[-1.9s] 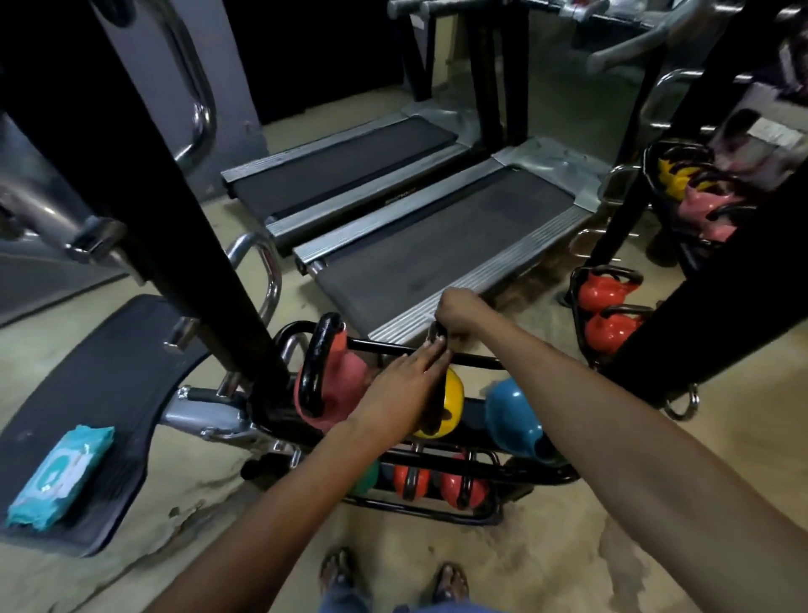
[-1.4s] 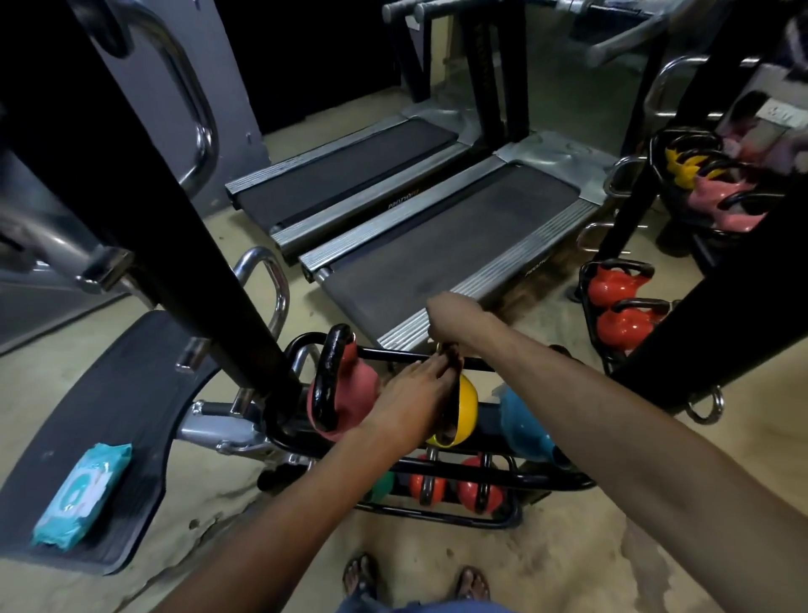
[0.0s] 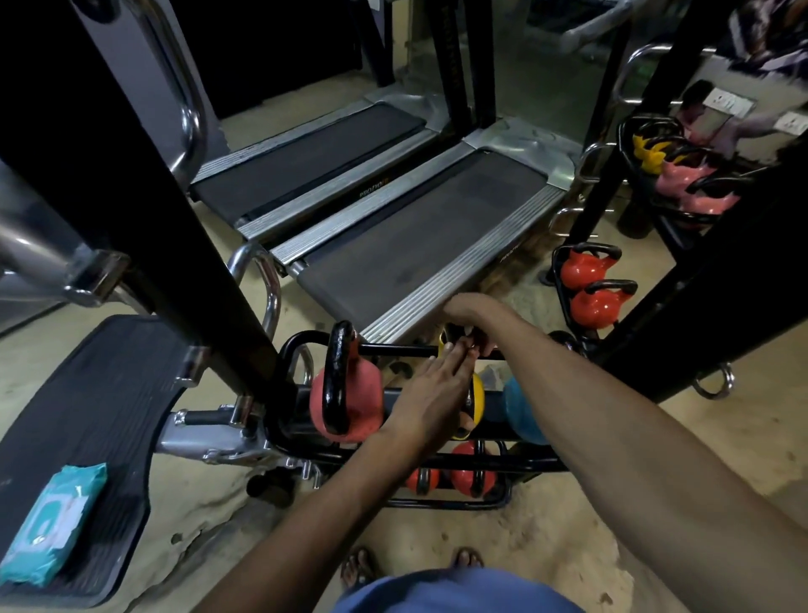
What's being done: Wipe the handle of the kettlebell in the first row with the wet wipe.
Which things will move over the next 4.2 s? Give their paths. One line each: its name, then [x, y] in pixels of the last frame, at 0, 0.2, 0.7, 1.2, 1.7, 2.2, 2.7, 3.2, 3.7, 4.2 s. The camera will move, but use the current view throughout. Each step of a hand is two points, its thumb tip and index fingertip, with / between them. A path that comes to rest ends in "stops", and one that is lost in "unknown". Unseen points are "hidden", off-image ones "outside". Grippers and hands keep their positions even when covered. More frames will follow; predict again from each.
white wet wipe: hidden [444, 345] [455, 320] [451, 326] [447, 331] [443, 336] [468, 329] [462, 328] [440, 340] [442, 348]
left hand: [467, 412]/[472, 336] [455, 401]/[474, 336] [447, 431]/[472, 369] [456, 434]/[465, 375] [460, 428]/[468, 371] stops
right hand: [445, 326]/[457, 347] [466, 339]/[454, 348] [458, 317]/[464, 339] [442, 333]/[449, 336] [467, 330]/[459, 346] [460, 340]/[430, 338] [463, 331]/[463, 337] [464, 326]/[455, 334] [447, 340]/[448, 340] [463, 356]/[447, 350]

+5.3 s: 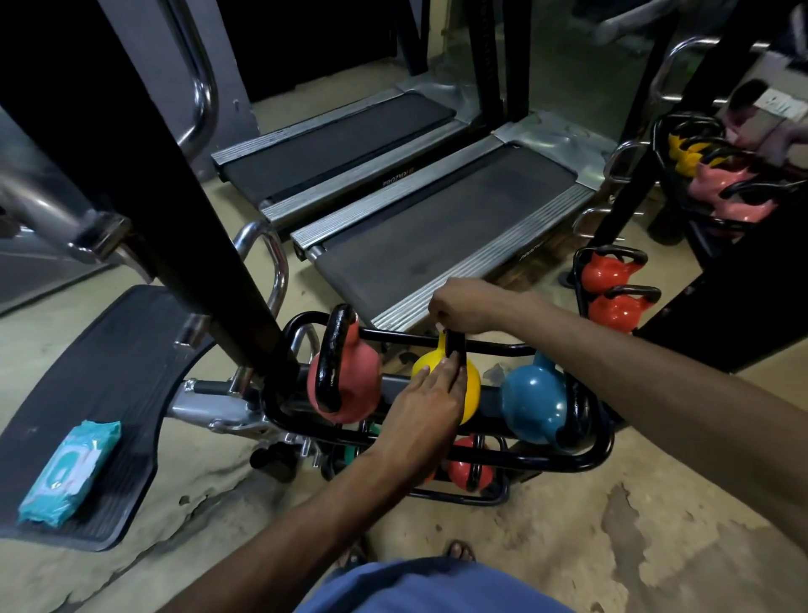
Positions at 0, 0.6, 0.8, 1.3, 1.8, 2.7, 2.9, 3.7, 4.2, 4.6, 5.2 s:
white wet wipe: [441, 327] [445, 343] [440, 342] [454, 328] [442, 346] [440, 353] [470, 355] [467, 383] [468, 378] [465, 382] [460, 387]
left hand: [442, 413]/[461, 362] [451, 412]/[462, 359] [451, 413]/[462, 360] [451, 422]/[464, 369] [446, 456]/[459, 395] [451, 451]/[461, 393] [444, 449]/[462, 388] [455, 463]/[461, 410] [451, 431]/[472, 390] [445, 350]/[466, 337] [460, 366]/[467, 337]
right hand: [447, 317]/[450, 323] [467, 350]/[454, 345] [458, 350]/[434, 344] [461, 338]/[458, 327] [452, 339]/[442, 340] [463, 359]/[437, 354] [470, 362]/[462, 360] [472, 386]/[464, 378] [472, 384]/[469, 375] [454, 394]/[446, 381] [466, 397]/[466, 386]

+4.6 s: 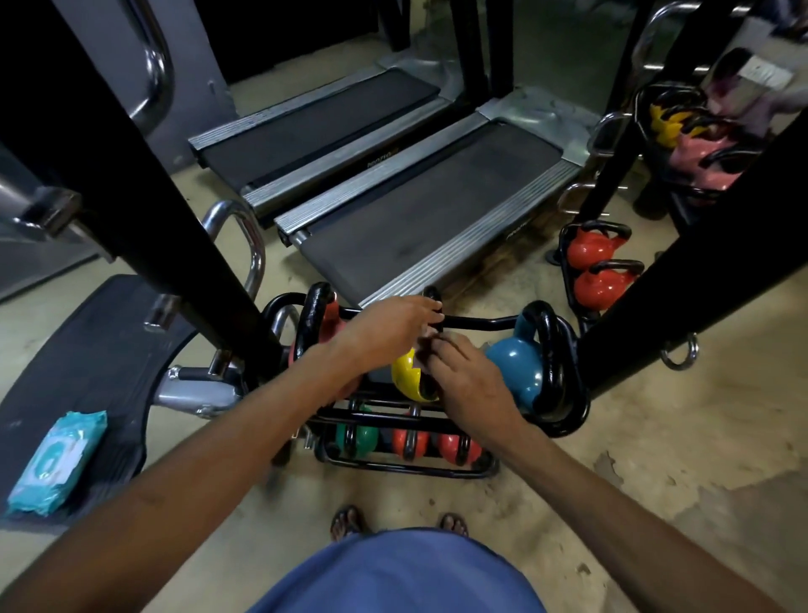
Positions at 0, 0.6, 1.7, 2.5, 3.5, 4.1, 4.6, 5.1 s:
white wet wipe: [442, 354] [437, 359] [429, 375] [416, 390] [412, 372] [444, 393] [402, 389] [415, 389]
left hand: [422, 324]/[444, 310] [437, 339]/[444, 310] [436, 339]/[442, 311] [437, 340]/[445, 310] [437, 354]/[445, 308] [441, 356]/[446, 310] [442, 348]/[443, 316] [418, 331]/[445, 315]
right hand: [432, 367]/[423, 354] [444, 368]/[443, 358] [434, 380]/[435, 369] [439, 392]/[431, 385] [441, 364]/[424, 369] [443, 389]/[446, 393] [415, 399]/[412, 390] [430, 385]/[432, 388]

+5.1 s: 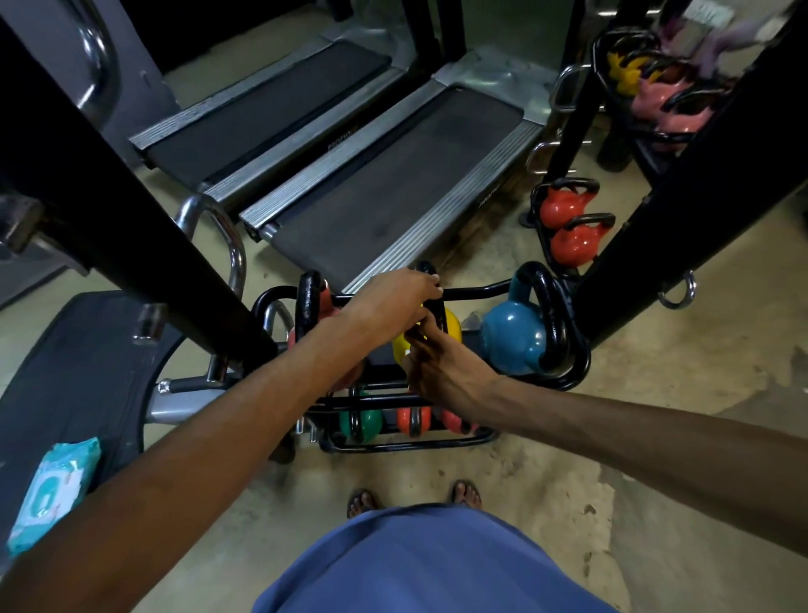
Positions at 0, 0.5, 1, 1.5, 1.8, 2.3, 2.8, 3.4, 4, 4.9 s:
white wet wipe: [424, 365] [437, 363] [420, 350] [423, 346] [421, 344] [416, 341] [415, 302] [450, 313] [422, 256] [472, 264]
left hand: [420, 306]/[444, 287] [436, 336]/[442, 282] [439, 342]/[440, 287] [438, 339]/[442, 282] [441, 373]/[450, 326] [440, 415]/[445, 378] [438, 409]/[452, 361] [440, 396]/[444, 342] [433, 382]/[451, 322] [490, 401]/[502, 341]
right hand: [439, 359]/[440, 362] [453, 369]/[449, 356] [450, 343]/[436, 349] [448, 350]/[439, 347] [443, 325]/[430, 324] [426, 342]/[423, 344] [419, 294]/[417, 291] [449, 317]/[447, 312] [435, 262]/[425, 258] [495, 260]/[482, 258]

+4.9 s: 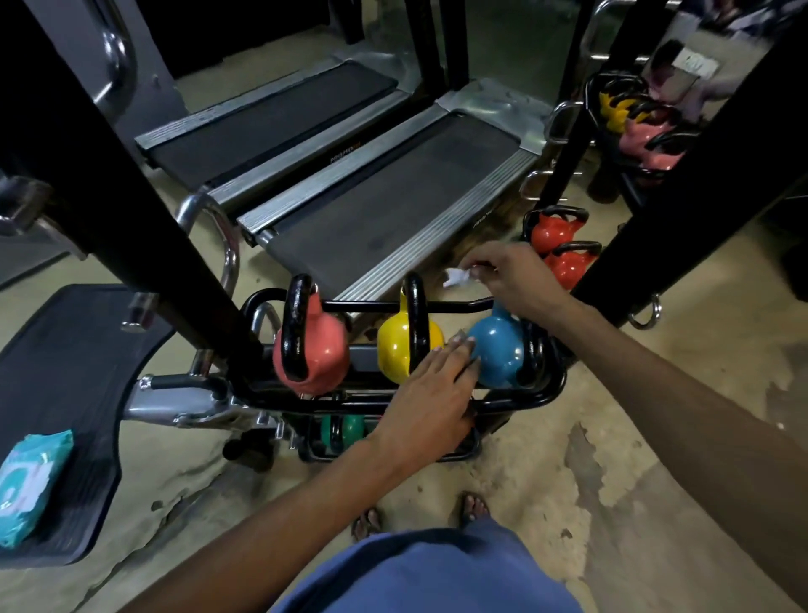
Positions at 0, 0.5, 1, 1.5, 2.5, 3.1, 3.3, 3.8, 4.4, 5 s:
white wet wipe: [456, 277] [493, 281] [511, 273] [530, 284] [502, 297] [504, 300] [505, 301] [506, 303] [509, 309] [512, 316]
left hand: [466, 408]/[480, 351] [527, 364]/[549, 309] [523, 360]/[545, 315] [523, 362]/[544, 317] [529, 357]/[552, 306] [537, 395]/[551, 342] [536, 392]/[552, 336] [530, 391]/[555, 335] [528, 405]/[549, 349] [512, 400]/[549, 350]
right hand: [478, 274]/[465, 271] [505, 270]/[501, 272] [527, 274]/[517, 283] [532, 281]/[529, 287] [529, 297]/[498, 302] [506, 288]/[503, 294] [509, 294]/[509, 291] [532, 303]/[508, 310] [510, 301]/[506, 301] [537, 310]/[514, 311]

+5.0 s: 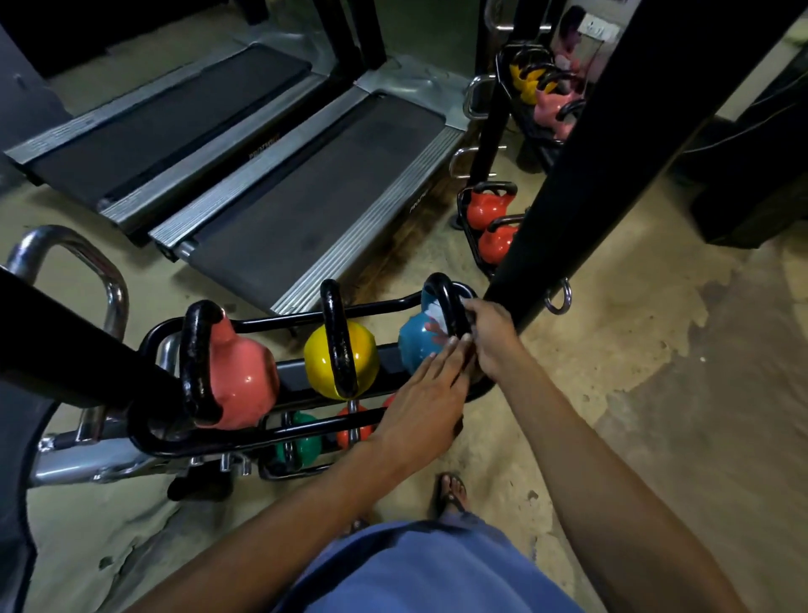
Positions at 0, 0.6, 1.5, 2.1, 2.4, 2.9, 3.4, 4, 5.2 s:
white wet wipe: [437, 315] [436, 292] [436, 333] [440, 321] [440, 325] [441, 332] [472, 326] hidden [480, 343]
left hand: [446, 403]/[474, 347] [463, 413]/[475, 358] [493, 415]/[486, 352] [474, 443]/[480, 386] [477, 442]/[482, 383] [477, 439]/[483, 382] [464, 389]/[479, 347] [441, 309]/[455, 298] [471, 335]/[459, 305]
right hand: [461, 304]/[438, 309] [447, 307]/[432, 294] [462, 323]/[439, 330] [448, 336]/[435, 329] [451, 336]/[439, 339] [464, 324]/[447, 331] [477, 331]/[470, 322] [456, 375]/[447, 367] [481, 352]/[474, 357]

